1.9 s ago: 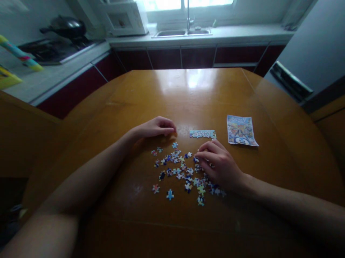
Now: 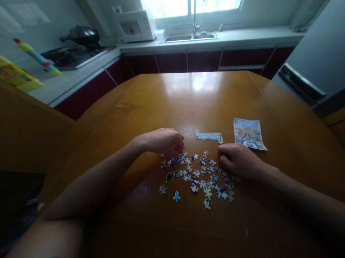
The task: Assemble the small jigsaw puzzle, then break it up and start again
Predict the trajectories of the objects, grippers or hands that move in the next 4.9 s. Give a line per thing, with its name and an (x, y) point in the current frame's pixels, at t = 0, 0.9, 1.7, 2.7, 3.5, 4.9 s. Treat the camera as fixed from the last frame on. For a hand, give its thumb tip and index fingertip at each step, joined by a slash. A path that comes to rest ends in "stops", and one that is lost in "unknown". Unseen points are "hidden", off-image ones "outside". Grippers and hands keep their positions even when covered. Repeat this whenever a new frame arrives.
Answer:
light blue puzzle piece: (182, 147) (202, 140) (208, 155) (209, 154) (220, 140) (217, 140)
left hand: (178, 155)/(181, 156) (201, 145)/(206, 137) (210, 159)/(207, 153) (209, 160)/(206, 154) (202, 145)/(202, 148) (209, 157)/(218, 145)
right hand: (224, 158)/(225, 163) (217, 152)/(213, 152) (213, 155)/(214, 159) (216, 157)/(215, 157) (222, 137)/(220, 140) (224, 139)/(217, 140)

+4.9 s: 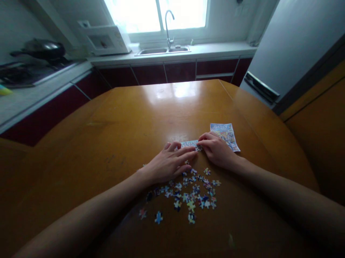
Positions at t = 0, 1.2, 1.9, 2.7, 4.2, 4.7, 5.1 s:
left hand: (190, 167)/(197, 154) (189, 171)/(196, 153) (190, 170)/(197, 153) (189, 166)/(194, 152) (174, 152)/(181, 148) (179, 166)/(186, 159) (183, 176)/(191, 170)
right hand: (204, 146)/(197, 149) (202, 145)/(196, 148) (203, 145)/(196, 147) (202, 150)/(196, 153) (204, 146)/(195, 146) (210, 163)/(209, 168) (205, 185)/(205, 189)

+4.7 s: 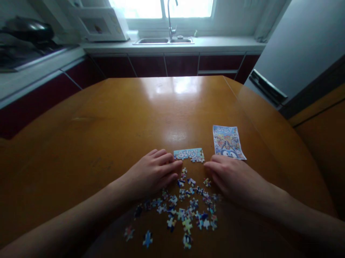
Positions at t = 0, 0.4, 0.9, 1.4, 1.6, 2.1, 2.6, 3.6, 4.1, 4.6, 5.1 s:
blue patterned puzzle piece: hidden hidden (154, 167) (156, 175) (157, 178) stops
left hand: (176, 174)/(184, 166) (180, 188)/(189, 181) (160, 161)/(158, 165) (156, 175)/(157, 177) (158, 171)/(152, 177) (156, 163)/(147, 170) (156, 161)/(149, 169) (157, 161)/(151, 167) (157, 161)/(151, 167) (158, 163)/(151, 169) (156, 174)/(159, 173)
right hand: (211, 172)/(210, 178) (205, 200)/(205, 205) (191, 205)/(185, 185) (191, 220)/(187, 204) (190, 218)/(189, 205) (192, 208)/(193, 208) (192, 209)/(194, 208) (196, 195)/(196, 197) (207, 171)/(197, 167) (204, 169)/(196, 166) (203, 171)/(195, 162)

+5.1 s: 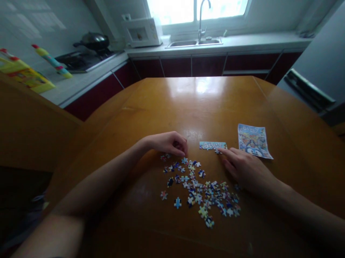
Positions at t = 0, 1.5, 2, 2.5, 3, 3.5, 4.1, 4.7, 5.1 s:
blue patterned puzzle piece: (184, 161) (184, 161) (190, 154) (210, 160) (213, 162) (213, 160) (213, 147) stops
left hand: (185, 156)/(186, 156) (182, 160)/(188, 163) (189, 158)/(188, 157) (209, 166)/(203, 161) (209, 164)/(208, 163) (212, 165)/(212, 158) (210, 150)/(213, 149) stops
right hand: (225, 161)/(218, 153) (227, 158)/(220, 153) (227, 159)/(220, 154) (214, 167)/(213, 169) (217, 165)/(217, 169) (217, 163)/(217, 168) (229, 147)/(228, 152) (228, 146)/(227, 151) (227, 147)/(226, 151)

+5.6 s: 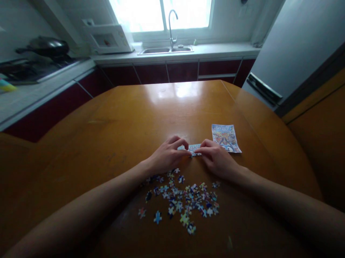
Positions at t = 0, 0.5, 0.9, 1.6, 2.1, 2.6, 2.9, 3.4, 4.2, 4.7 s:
pale blue and white puzzle piece: hidden hidden hidden hidden hidden hidden (184, 148) (189, 156) (187, 154) (187, 154)
left hand: (182, 155)/(193, 156) (178, 146)/(185, 151) (180, 146)/(186, 151) (169, 173)/(170, 176) (165, 180)/(166, 184) (175, 169)/(172, 171) (185, 150)/(185, 147) (191, 162)/(185, 157) (185, 156)/(188, 154) (185, 158)/(188, 158)
right hand: (202, 154)/(194, 155) (199, 156)/(193, 158) (194, 154)/(195, 158) (196, 153)/(193, 153) (202, 145)/(202, 151) (202, 145)/(202, 151) (199, 149)/(199, 152) (194, 159)/(192, 158) (195, 156)/(194, 154) (199, 151)/(197, 153)

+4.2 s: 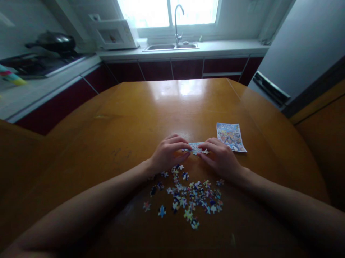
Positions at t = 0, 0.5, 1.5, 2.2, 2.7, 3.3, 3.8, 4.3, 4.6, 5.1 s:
left hand: (190, 153)/(193, 151) (189, 155)/(192, 155) (183, 148)/(188, 150) (182, 149)/(189, 153) (180, 150)/(190, 152) (181, 151)/(191, 154) (179, 150)/(191, 153) (180, 149)/(190, 152) (177, 143)/(186, 146) (179, 147)/(188, 152)
right hand: (200, 153)/(199, 151) (203, 148)/(201, 150) (203, 153)/(196, 152) (199, 156)/(192, 154) (201, 154)/(193, 154) (199, 155)/(193, 153) (197, 156)/(191, 154) (199, 155)/(192, 153) (207, 149)/(198, 147) (202, 154)/(194, 152)

